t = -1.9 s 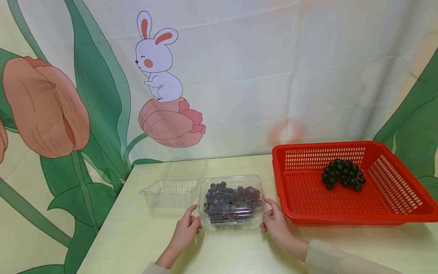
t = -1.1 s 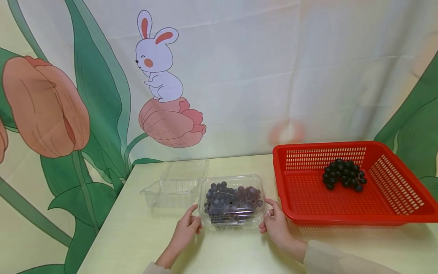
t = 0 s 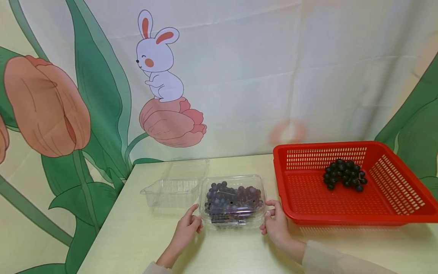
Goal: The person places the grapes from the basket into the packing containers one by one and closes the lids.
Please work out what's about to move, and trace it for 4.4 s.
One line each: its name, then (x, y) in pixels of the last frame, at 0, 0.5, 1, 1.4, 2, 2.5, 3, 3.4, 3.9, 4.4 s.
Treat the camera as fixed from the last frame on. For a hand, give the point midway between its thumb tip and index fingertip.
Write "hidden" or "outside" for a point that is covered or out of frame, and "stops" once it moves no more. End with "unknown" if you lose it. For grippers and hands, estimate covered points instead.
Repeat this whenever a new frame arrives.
clear clamshell container filled with grapes: (233, 202) (233, 202) (233, 201) (233, 201) (237, 197) (240, 190) (241, 186) stops
left hand: (197, 201) (196, 201) (199, 201) (207, 203) (212, 198) (216, 191) (217, 186) (218, 186) (207, 180) (193, 186)
right hand: (255, 201) (254, 200) (251, 200) (245, 204) (242, 206) (244, 198) (244, 193) stops

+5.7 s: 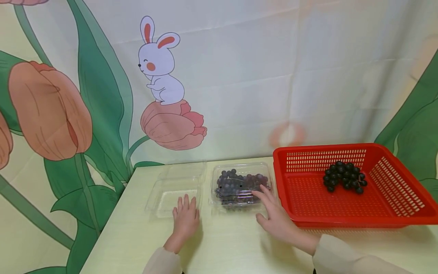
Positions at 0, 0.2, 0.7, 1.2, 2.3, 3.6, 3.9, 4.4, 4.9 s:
left hand: (194, 196) (195, 196) (198, 192) (197, 191) (195, 189) (205, 188) (217, 188) (234, 193) (245, 198)
right hand: (245, 195) (246, 194) (255, 189) (257, 189) (261, 186) (286, 180) (285, 182) (284, 184) (295, 179)

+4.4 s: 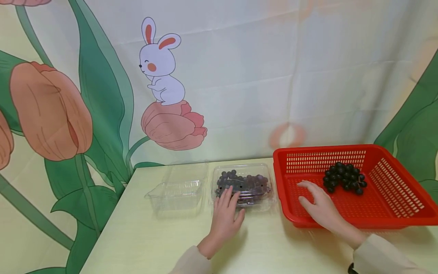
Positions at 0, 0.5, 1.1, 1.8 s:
left hand: (234, 193) (246, 198) (249, 199) (249, 200)
right hand: (285, 185) (295, 179) (323, 167) (352, 165)

